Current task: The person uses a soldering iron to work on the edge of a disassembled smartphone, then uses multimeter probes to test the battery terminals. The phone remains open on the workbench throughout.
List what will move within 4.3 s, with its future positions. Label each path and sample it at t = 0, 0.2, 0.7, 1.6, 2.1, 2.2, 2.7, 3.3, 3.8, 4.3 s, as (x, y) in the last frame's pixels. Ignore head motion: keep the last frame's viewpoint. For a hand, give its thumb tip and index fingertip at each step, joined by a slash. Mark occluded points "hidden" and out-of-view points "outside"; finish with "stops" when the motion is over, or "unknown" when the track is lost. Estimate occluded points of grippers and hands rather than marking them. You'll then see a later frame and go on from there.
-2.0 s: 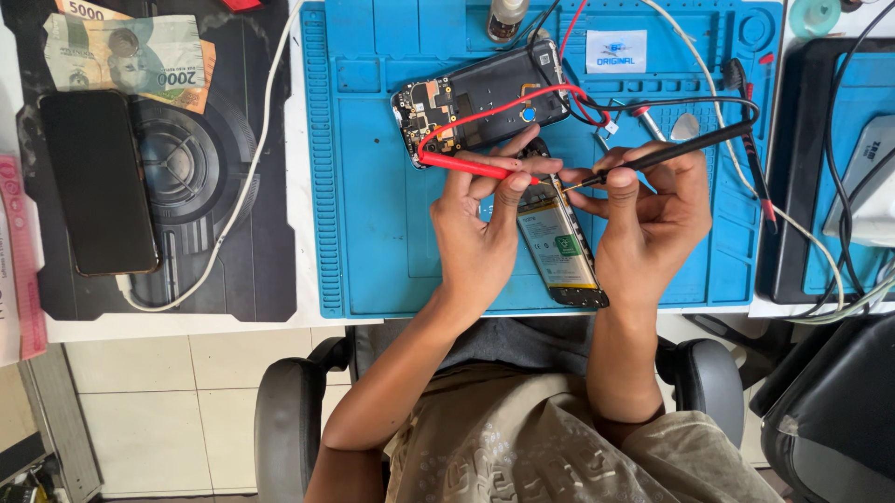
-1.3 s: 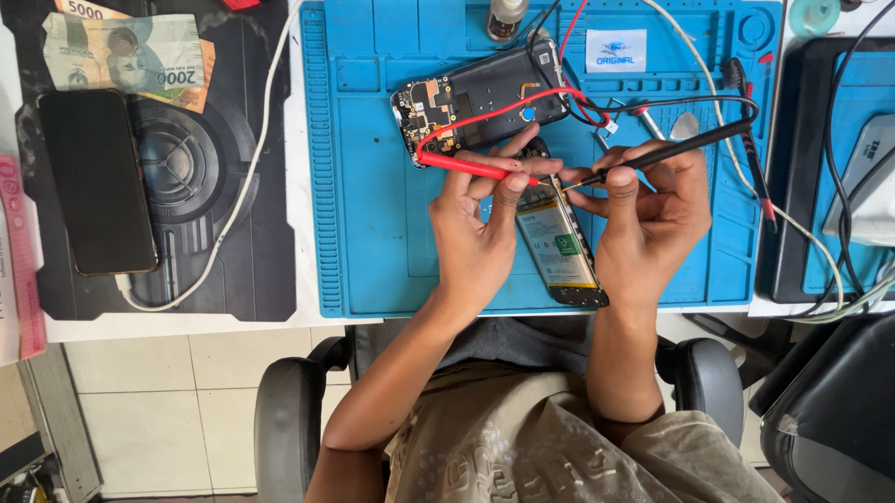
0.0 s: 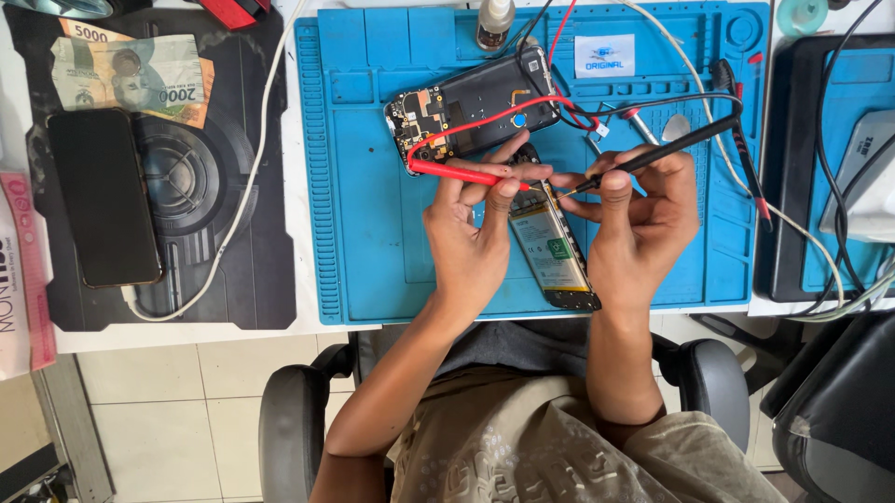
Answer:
red multimeter probe: (467, 175) (467, 173) (468, 173) (466, 175) (466, 175) (466, 174) (463, 144) (436, 169) (416, 202) (390, 183)
black multimeter probe: (659, 152) (659, 151) (659, 150) (652, 151) (649, 151) (649, 151) (656, 137) (579, 131) (565, 135) (654, 133)
phone frame with battery: (551, 243) (551, 243) (552, 243) (549, 243) (549, 243) (549, 243) (551, 235) (533, 252) (513, 260) (513, 260)
right hand: (615, 165)/(624, 158) (618, 165)/(626, 158) (615, 165)/(622, 165) (605, 171)/(617, 164) (603, 169)/(618, 160) (605, 167)/(617, 160) (628, 163)/(625, 153) (575, 171)/(570, 165) (569, 182)/(562, 170) (666, 161)/(669, 157)

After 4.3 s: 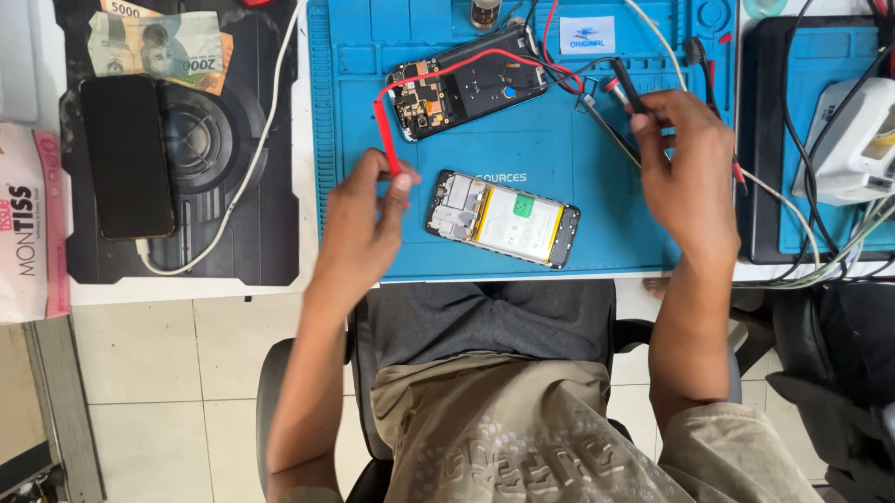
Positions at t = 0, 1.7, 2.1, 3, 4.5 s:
red multimeter probe: (387, 142) (153, 54) stops
black multimeter probe: (633, 101) (179, 52) stops
green-handled soldering iron: hidden hidden outside (756, 79) (729, 199)
orange and blue solder spool: hidden outside outside outside (568, 114)
left hand: (409, 170)/(402, 175) outside outside outside (579, 114)/(652, 64)

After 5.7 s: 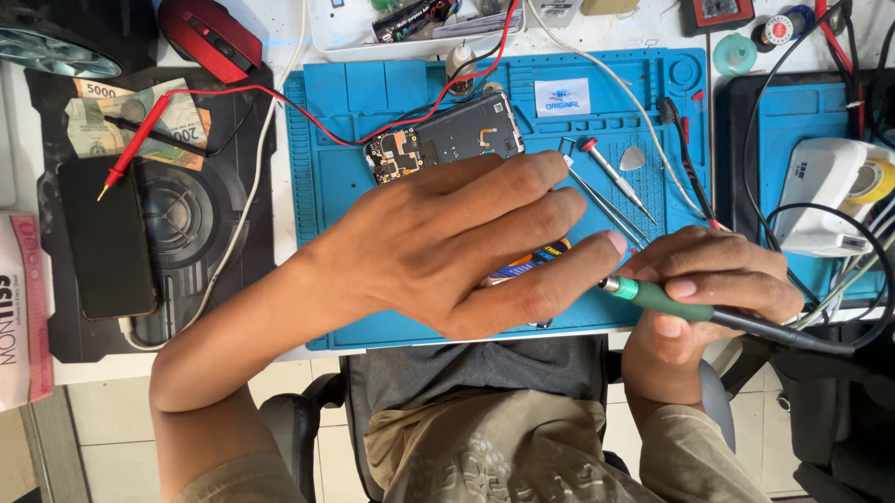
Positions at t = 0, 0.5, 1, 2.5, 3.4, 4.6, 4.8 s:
phone frame with battery: (487, 283) (487, 283) (487, 283) (487, 283) (487, 287) (532, 242) (534, 248)
green-handled soldering iron: (691, 307) (695, 306) (693, 313) (731, 273) (657, 257) (600, 296) (601, 305)
orange and blue solder spool: (529, 261) (529, 265) (530, 270) (365, 47) (375, 97) stops
left hand: (539, 251)/(597, 231) (542, 252)/(595, 236) (542, 263)/(595, 245) (386, 66)/(374, 22) (440, 326)/(438, 234) (484, 273)/(485, 235) (470, 281)/(487, 241)
right hand: (661, 320)/(686, 285) (660, 310)/(682, 280) (661, 319)/(683, 286) (714, 282)/(727, 236) (656, 264)/(653, 244) (581, 289)/(604, 278) (576, 293)/(602, 287)

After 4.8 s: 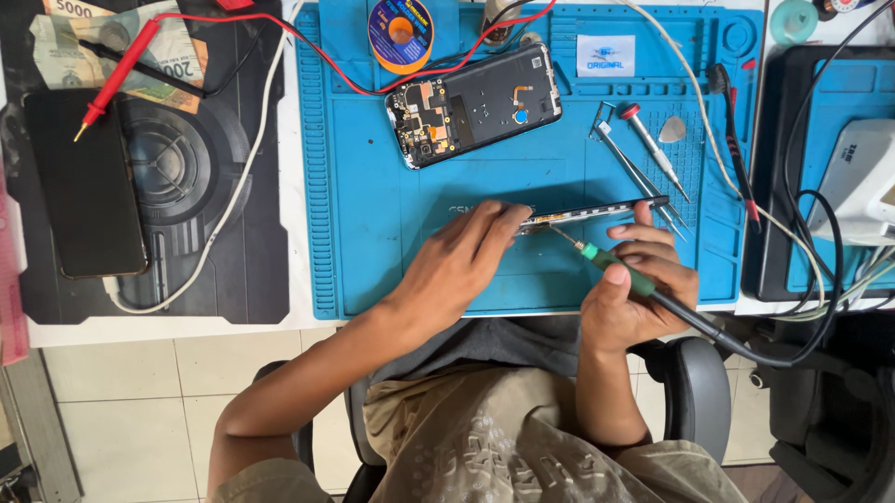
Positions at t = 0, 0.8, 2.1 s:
left hand: (493, 250)/(518, 208) (498, 257)/(531, 227) (499, 259)/(531, 234)

